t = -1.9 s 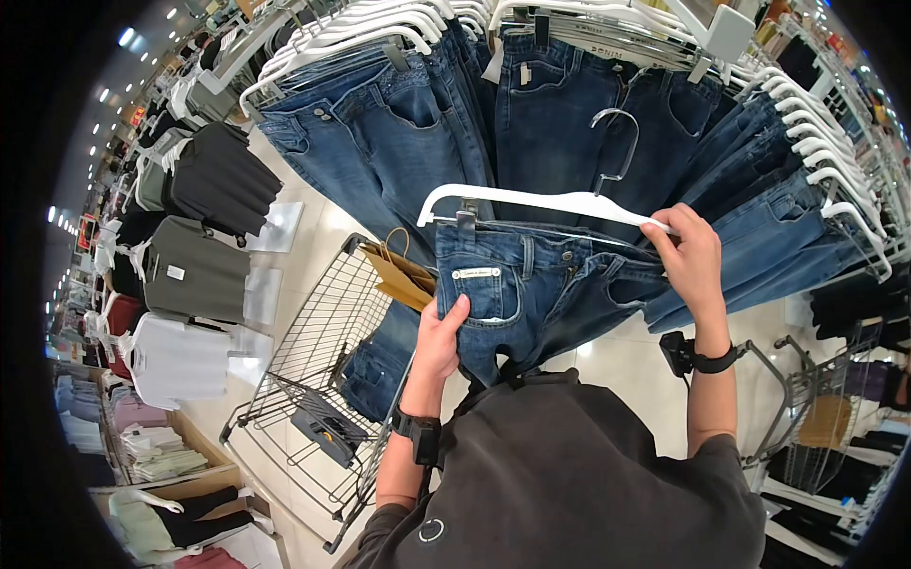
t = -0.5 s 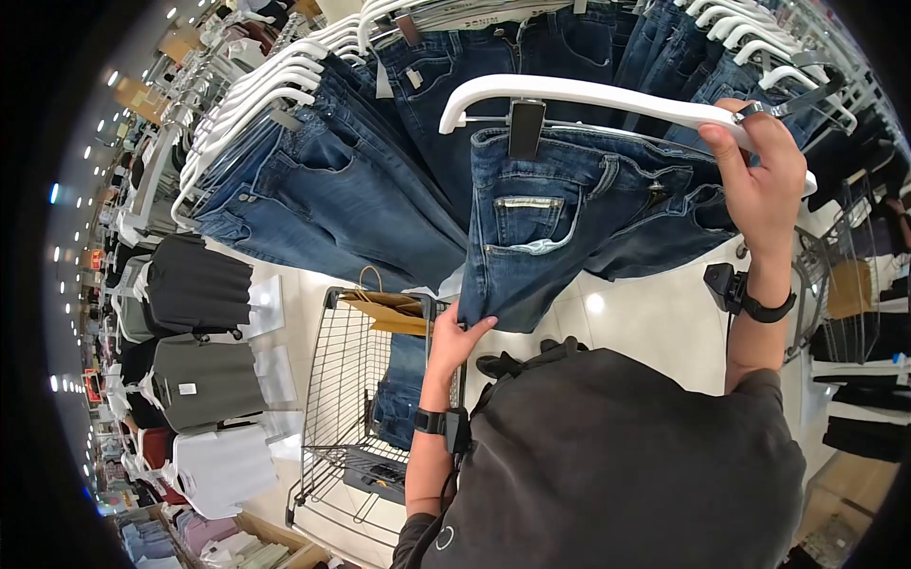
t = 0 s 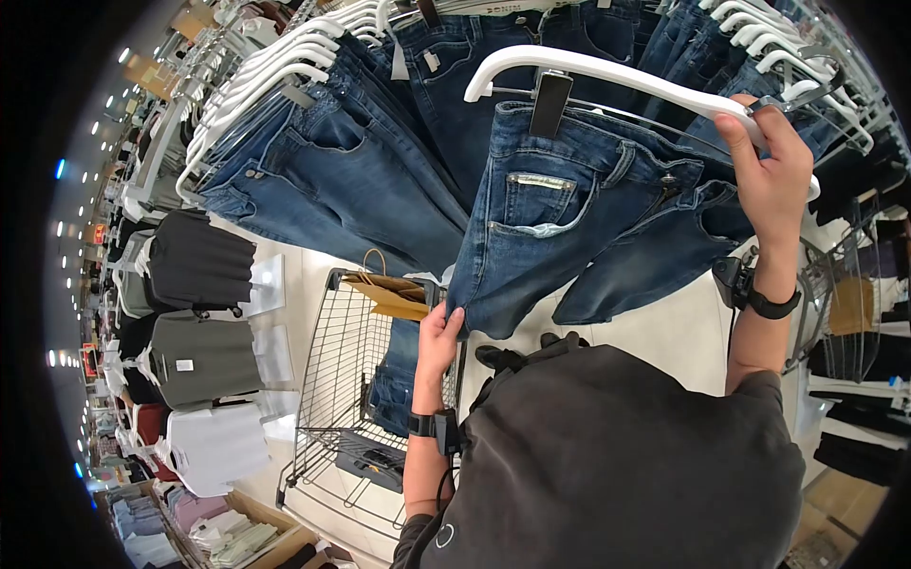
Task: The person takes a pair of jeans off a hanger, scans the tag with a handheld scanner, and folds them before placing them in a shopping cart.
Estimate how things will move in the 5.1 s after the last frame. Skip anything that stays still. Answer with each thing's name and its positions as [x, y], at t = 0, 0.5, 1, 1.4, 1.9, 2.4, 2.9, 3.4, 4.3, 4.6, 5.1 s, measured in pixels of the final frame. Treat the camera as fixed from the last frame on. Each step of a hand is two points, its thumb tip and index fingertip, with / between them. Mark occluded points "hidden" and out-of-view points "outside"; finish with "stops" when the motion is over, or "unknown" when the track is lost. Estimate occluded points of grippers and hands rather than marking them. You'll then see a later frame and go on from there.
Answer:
dark blue faded jeans: [584, 220] [583, 224] [615, 217] [631, 208] [630, 205] [579, 211] [582, 206] [532, 297] [494, 273] [443, 257] [305, 251]
white plastic clip hanger: [676, 94] [689, 57] [750, 57] [765, 57] [780, 47] [704, 46] [709, 66] [588, 232] [412, 223] [290, 202] hidden
left hand: [461, 310]/[467, 302] [491, 336]/[481, 319] [494, 335]/[480, 318] [487, 336]/[474, 325] [478, 339]/[471, 332] [437, 308]/[461, 305] [436, 312]/[467, 306] [412, 320]/[394, 279] [348, 332]/[339, 330] [246, 355]/[248, 349] [94, 449]/[103, 433]
right hand: [713, 116]/[732, 111] [755, 108]/[760, 90] [797, 111]/[806, 99] [801, 107]/[807, 103] [812, 94]/[819, 93] [761, 98]/[773, 95] [755, 102]/[765, 100] [590, 246]/[610, 224] [590, 183]/[621, 107] [526, 234]/[518, 216] [559, 275]/[557, 273]

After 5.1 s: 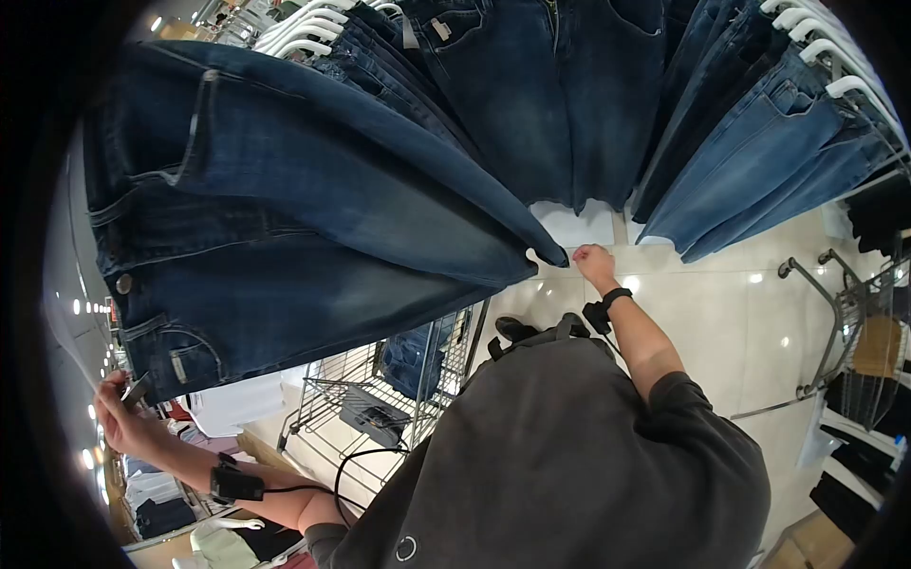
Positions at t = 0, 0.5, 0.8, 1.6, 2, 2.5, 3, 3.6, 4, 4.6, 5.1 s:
dark blue faded jeans: [299, 220] [260, 225] [274, 240] [347, 240] [350, 229] [380, 228] [374, 232] [360, 234] [364, 237] [374, 236] [384, 301]
white plastic clip hanger: [68, 299] hidden hidden [73, 290] [115, 234] [177, 207] [182, 210] [177, 215] [183, 214] [182, 205] [357, 224]
right hand: [575, 259]/[574, 256] [517, 247]/[535, 242] [518, 194]/[522, 186] [648, 218]/[643, 220] [659, 222]/[656, 229] [717, 233]/[703, 228] [710, 230]/[702, 227] [702, 244]/[700, 239] [720, 238]/[716, 232] [723, 253]/[711, 248] [613, 219]/[637, 173]

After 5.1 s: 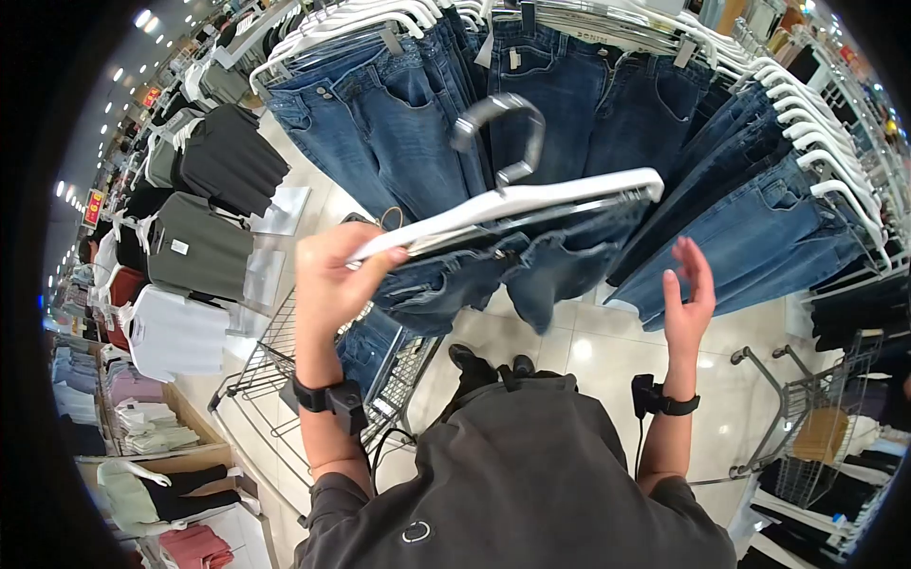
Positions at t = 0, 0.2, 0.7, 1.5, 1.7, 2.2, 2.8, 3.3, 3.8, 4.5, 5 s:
dark blue faded jeans: [498, 277] [534, 314] [480, 394] [514, 423] [522, 409] [540, 391] [554, 380] [622, 333] [627, 345] [632, 355] [576, 403]
white plastic clip hanger: [498, 203] [554, 271] [532, 347] [582, 374] [591, 371] [626, 313] [656, 308] [884, 234] [906, 235] [813, 254] [644, 369]
left hand: [401, 248]/[390, 243] [472, 298]/[454, 289] [450, 367]/[435, 345] [451, 390]/[451, 369] [463, 390]/[459, 369] [460, 379]/[464, 370] [472, 373]/[475, 363] [498, 367]/[495, 351] [471, 334]/[476, 336] [478, 353]/[481, 332] [524, 368]/[524, 344]
right hand: [666, 270]/[689, 242] [603, 310]/[640, 237] [543, 349]/[568, 333] [601, 400]/[637, 402] [615, 406]/[652, 400] [667, 362]/[701, 362] [692, 345]/[720, 349] [901, 320]/[881, 323] unknown

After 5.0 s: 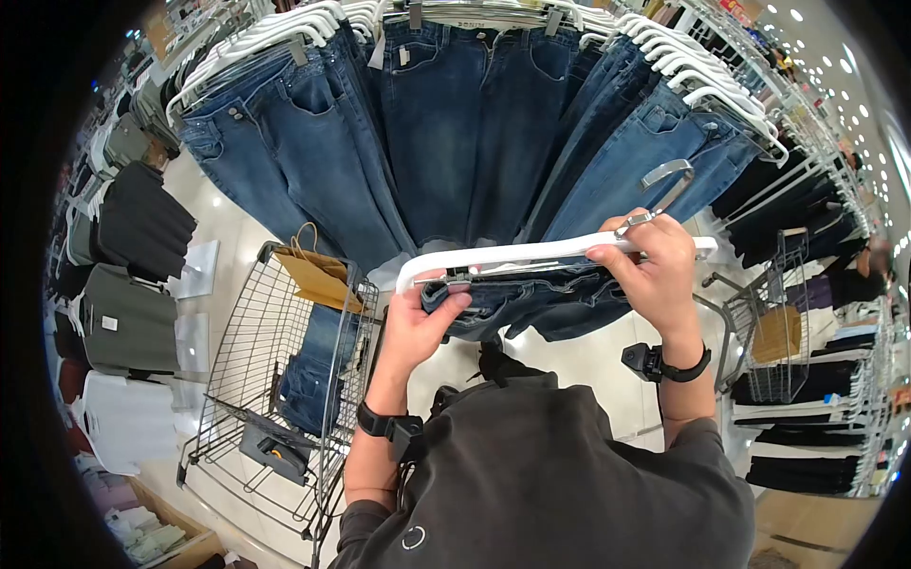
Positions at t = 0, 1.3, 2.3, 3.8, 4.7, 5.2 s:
dark blue faded jeans: [527, 306] [527, 348] [500, 329] [479, 327] [472, 335] [480, 321]
white plastic clip hanger: [576, 248] [533, 269] [535, 269] [451, 270] [483, 259] [691, 168]
left hand: [467, 298]/[461, 273] [488, 327]/[481, 313] [461, 302]/[467, 296] [448, 283]/[462, 300] [404, 277]/[419, 266] [410, 270]/[425, 271]
right hand: [588, 254]/[614, 245] [497, 312]/[497, 274] [521, 285]/[525, 273] [565, 318]/[573, 305] [546, 297]/[545, 286] [745, 261]/[730, 249]

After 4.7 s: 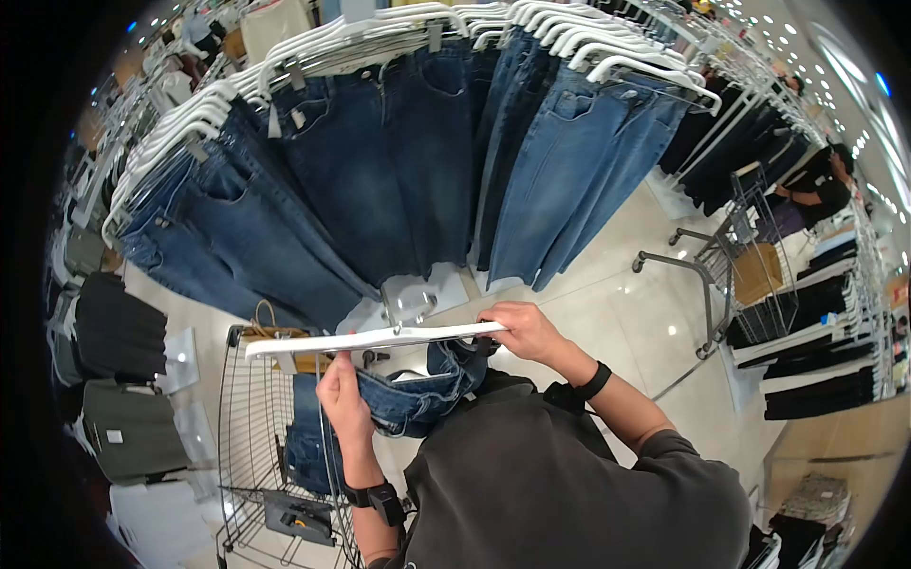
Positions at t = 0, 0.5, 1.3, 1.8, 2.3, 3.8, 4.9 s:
dark blue faded jeans: [420, 391] [427, 374] [420, 337] [438, 285] [449, 252] [378, 367] [358, 386]
white plastic clip hanger: [391, 336] [638, 139] [696, 89] [656, 50] [655, 32] [627, 52] [627, 52]
left hand: [339, 355]/[354, 338] [346, 345]/[362, 339] [335, 310]/[354, 310] [354, 257]/[373, 263] [370, 224]/[386, 232] [280, 341]/[305, 337] [275, 390]/[246, 362]
right hand: [485, 333]/[481, 322] [687, 241]/[669, 230] [735, 169]/[721, 171] [701, 108]/[692, 111] [707, 95]/[696, 97] [451, 306]/[450, 285] [463, 271]/[487, 272]

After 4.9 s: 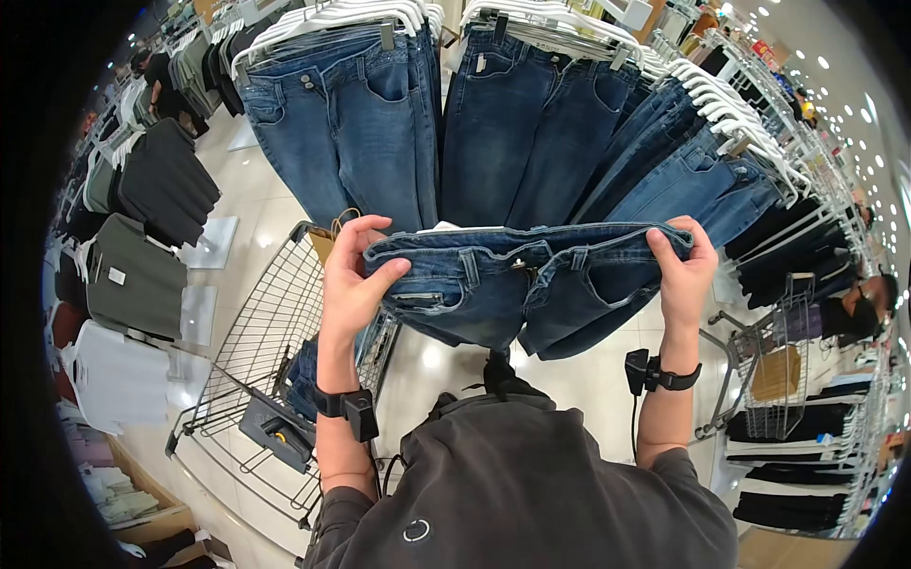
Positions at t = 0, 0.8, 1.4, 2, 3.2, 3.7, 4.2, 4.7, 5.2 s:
dark blue faded jeans: [520, 284] [547, 299] [525, 312] [584, 308] [621, 277] [642, 265] [647, 251] [641, 251] [632, 246]
left hand: [409, 262]/[391, 222] [502, 265]/[500, 252] [522, 285]/[520, 268] [523, 328]/[514, 292] [540, 303]/[526, 300] [515, 320]/[504, 315] [516, 305]/[505, 297] [495, 291]/[510, 303] [488, 294]/[507, 305]
right hand: [649, 227]/[660, 236] [640, 249]/[645, 246] [497, 312]/[522, 278] [613, 271]/[620, 253] [702, 202]/[709, 192] [773, 196]/[773, 189] [783, 160]/[784, 156] [789, 147]/[791, 143] [777, 142]/[779, 139]

